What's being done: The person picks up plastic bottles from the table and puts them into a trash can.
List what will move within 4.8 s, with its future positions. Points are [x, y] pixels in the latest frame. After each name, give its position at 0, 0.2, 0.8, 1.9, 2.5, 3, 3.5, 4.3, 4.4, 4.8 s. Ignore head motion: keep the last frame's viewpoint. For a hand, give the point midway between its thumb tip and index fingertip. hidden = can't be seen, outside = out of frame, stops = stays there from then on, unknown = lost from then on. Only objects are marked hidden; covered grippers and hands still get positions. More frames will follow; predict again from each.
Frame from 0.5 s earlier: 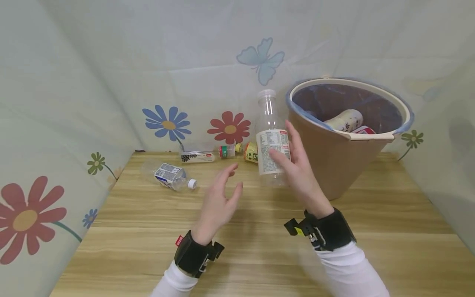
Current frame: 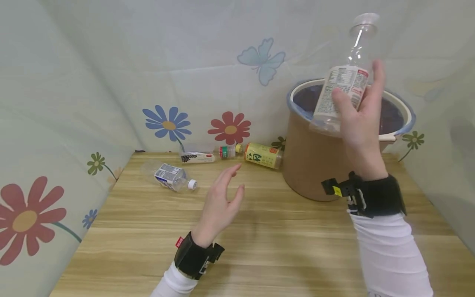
clear bottle with white label: [347, 80] [371, 76] [359, 107] hidden [328, 110] [314, 101] [320, 103] stops
left hand: [246, 174] [248, 174] [247, 174] [246, 176] [248, 178] [248, 178] [246, 178] [209, 167] [203, 166] [188, 167]
right hand: [356, 76] [375, 70] [373, 85] [345, 113] [332, 107] [320, 106] [325, 106] [288, 150] [281, 159] [266, 170]

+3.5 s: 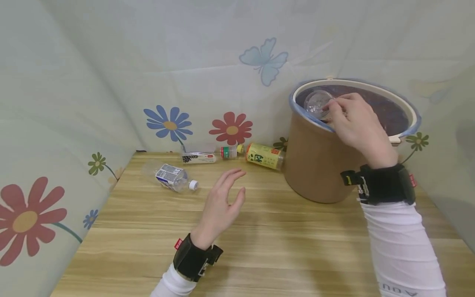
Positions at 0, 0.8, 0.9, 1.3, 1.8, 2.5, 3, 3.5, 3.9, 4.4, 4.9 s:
clear bottle with blue portrait label: [171, 177] [171, 177] [171, 177] [171, 177] [169, 172] [173, 174] [206, 189] [235, 203] [239, 199] [238, 198] [238, 195]
left hand: [248, 179] [210, 167] [204, 167] [189, 167] [188, 171] [194, 176] [220, 194] [242, 208] [249, 196] [241, 195] [240, 193]
right hand: [329, 107] [290, 152] [283, 160] [268, 172] [268, 173] [271, 171] stops

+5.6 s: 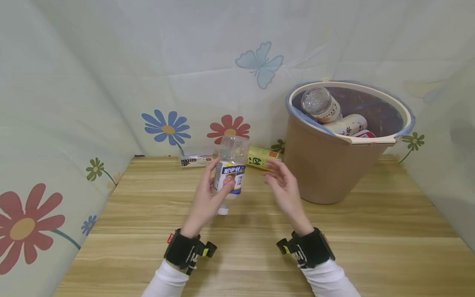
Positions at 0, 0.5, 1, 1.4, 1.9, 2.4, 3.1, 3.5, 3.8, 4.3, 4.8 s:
clear bottle with blue portrait label: [231, 171] [242, 174] [249, 176] [252, 182] [250, 183] [257, 178] [296, 116] [351, 68] [370, 64] [357, 102] [326, 111]
left hand: [232, 169] [241, 172] [241, 173] [239, 176] [234, 176] [233, 174] [239, 174] [241, 176] stops
right hand: [269, 168] [261, 165] [264, 165] [260, 165] [258, 167] [267, 162] [309, 106] [366, 68] [377, 69] [370, 92] [326, 100]

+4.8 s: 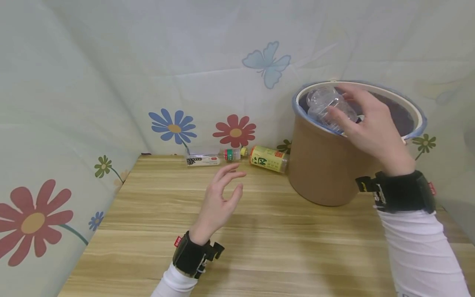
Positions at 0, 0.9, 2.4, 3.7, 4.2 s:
clear bottle with blue portrait label: [334, 111] [350, 107] [343, 118] stops
left hand: [247, 179] [246, 178] [236, 175] [215, 169] [212, 156]
right hand: [334, 100] [340, 107] [296, 159] [262, 183] [259, 183]

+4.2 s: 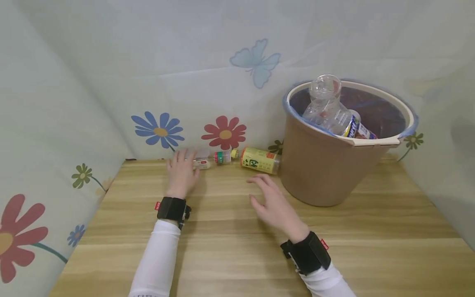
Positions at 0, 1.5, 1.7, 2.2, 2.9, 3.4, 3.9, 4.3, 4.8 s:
clear bottle with green neck band: [203, 161] [206, 185] [208, 195] [213, 200] [223, 195] [230, 181] [236, 180] [245, 182] [252, 185]
left hand: [202, 160] [205, 185] [205, 194] [216, 197] [226, 192] [232, 175] [232, 173] [241, 176] [241, 180]
right hand: [252, 187] [251, 187] [250, 188] [251, 187] [255, 183] [262, 172] [254, 173] [255, 171] [253, 175]

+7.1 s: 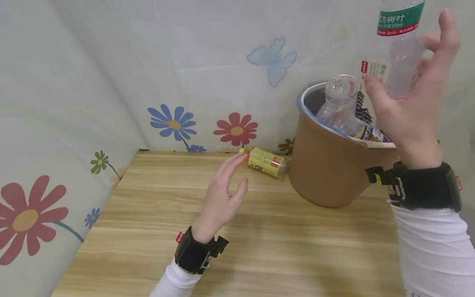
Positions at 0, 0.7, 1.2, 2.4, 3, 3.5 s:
clear bottle with green neck band: [387, 66] [385, 113] [377, 108] [384, 119] stops
left hand: [251, 166] [250, 166] [251, 169] [246, 173] [248, 180] [245, 182]
right hand: [395, 52] [375, 81] [380, 100] [290, 164] [276, 171] [266, 164]

